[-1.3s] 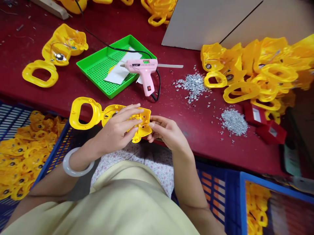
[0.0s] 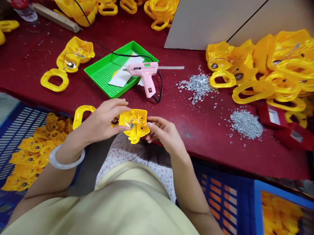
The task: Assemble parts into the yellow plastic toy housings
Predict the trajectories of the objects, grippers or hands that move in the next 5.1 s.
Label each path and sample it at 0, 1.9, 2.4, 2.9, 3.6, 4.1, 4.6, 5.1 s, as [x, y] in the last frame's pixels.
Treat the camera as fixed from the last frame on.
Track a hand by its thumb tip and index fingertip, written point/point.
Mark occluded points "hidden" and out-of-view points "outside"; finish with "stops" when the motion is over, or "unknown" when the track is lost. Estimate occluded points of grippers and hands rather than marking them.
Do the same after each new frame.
yellow duck-shaped toy housing: [119, 122] hidden hidden [72, 39] stops
yellow duck-shaped toy housing: hidden hidden hidden hidden [179, 135] [185, 131] [182, 130] [175, 129]
small round electronic part with wires: hidden hidden hidden hidden [180, 144] [190, 137] [185, 135] [176, 133]
right hand: [146, 123]/[145, 120] [180, 118]/[174, 116] outside/[312, 69] unknown

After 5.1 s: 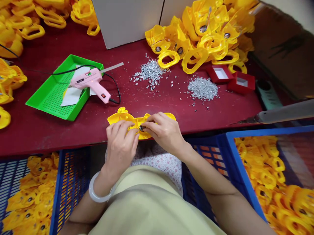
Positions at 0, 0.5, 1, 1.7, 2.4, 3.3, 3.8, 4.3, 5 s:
gray electric screwdriver: [289, 112] [289, 112] [289, 112] [289, 112] [289, 112] [289, 112] outside outside hidden
left hand: [137, 134]/[139, 132] [137, 134]/[139, 132] [137, 133]/[139, 131] [137, 134]/[138, 132] [129, 129]/[123, 125] [152, 94]/[155, 89] [150, 88]/[152, 87] [164, 94]/[167, 96] [157, 154]/[158, 150]
right hand: [144, 127]/[142, 127] [143, 127]/[143, 129] [143, 126]/[144, 123] [142, 129]/[145, 122] [142, 127]/[140, 119] outside [275, 115]/outside [280, 112]/[284, 104] [245, 184]/[219, 149]

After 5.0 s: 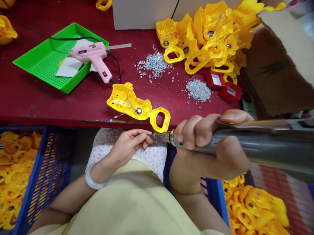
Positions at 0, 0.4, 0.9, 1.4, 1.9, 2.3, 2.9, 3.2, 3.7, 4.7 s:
gray electric screwdriver: [260, 145] [253, 149] [248, 146] [241, 143] [217, 85] [201, 80] [213, 69] [304, 130] [310, 165] [231, 146]
left hand: [150, 135]/[151, 134] [150, 134]/[151, 134] [151, 134]/[151, 134] [147, 133]/[148, 127] [139, 119]/[145, 116] [139, 120]/[147, 118] [139, 118]/[147, 117] [148, 106]/[150, 103] [156, 82]/[159, 84] [143, 131]/[142, 132]
right hand: [229, 140]/[212, 118] [221, 143]/[227, 130] [223, 143]/[231, 128] [221, 141]/[230, 128] [179, 79]/[182, 74] [168, 78]/[167, 70] [167, 76]/[173, 73] [250, 121]/[270, 102] [248, 146]/[269, 136] [221, 146]/[228, 129]

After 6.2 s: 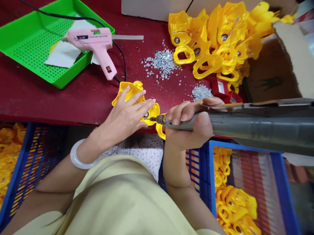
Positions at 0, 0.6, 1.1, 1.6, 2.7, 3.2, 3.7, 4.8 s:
yellow duck-shaped toy housing: [143, 108] [143, 108] [144, 110] [140, 114] [138, 112] [138, 112] [137, 112] [141, 111]
gray electric screwdriver: [250, 124] [251, 118] outside [291, 132] [291, 132] [291, 132] [291, 132] [292, 49]
small round electronic part with wires: [146, 115] [146, 114] [143, 115] [140, 116] [137, 114] [138, 113] [139, 112] [142, 111]
left hand: [146, 121]/[159, 103] [145, 121]/[157, 105] [154, 133]/[158, 119] [138, 134]/[148, 135] [141, 97]/[136, 91] [145, 104]/[145, 101] [147, 98]/[146, 102] [144, 103]/[149, 98]
right hand: [208, 115]/[191, 84] [183, 112]/[165, 90] [271, 111]/[286, 108] unknown

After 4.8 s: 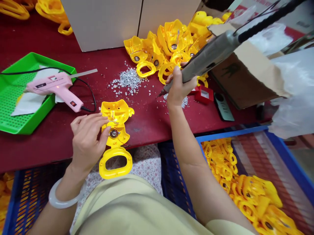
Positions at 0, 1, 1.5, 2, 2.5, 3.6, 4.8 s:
yellow duck-shaped toy housing: [115, 133] [112, 138] [112, 138] [112, 136] [117, 136] [116, 132] [118, 132]
left hand: [110, 128]/[112, 123] [131, 154]/[135, 153] [132, 155]/[136, 153] [133, 154]/[135, 148] [111, 123]/[119, 121] [119, 117]/[117, 121] [116, 114]/[116, 122]

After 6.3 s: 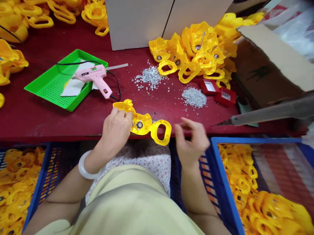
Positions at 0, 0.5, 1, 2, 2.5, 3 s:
small round electronic part with wires: [139, 125] [139, 125] [140, 126] [144, 127] [148, 126] [147, 126]
left hand: [128, 121]/[129, 118] [129, 120]/[131, 114] [139, 122]/[140, 120] [126, 112]/[130, 107] [122, 119]/[128, 111] [122, 119]/[128, 112]
right hand: [180, 127]/[183, 119] [151, 117]/[148, 117] [144, 115]/[145, 114] [157, 123]/[157, 127] [161, 123]/[161, 126] [159, 123]/[160, 126]

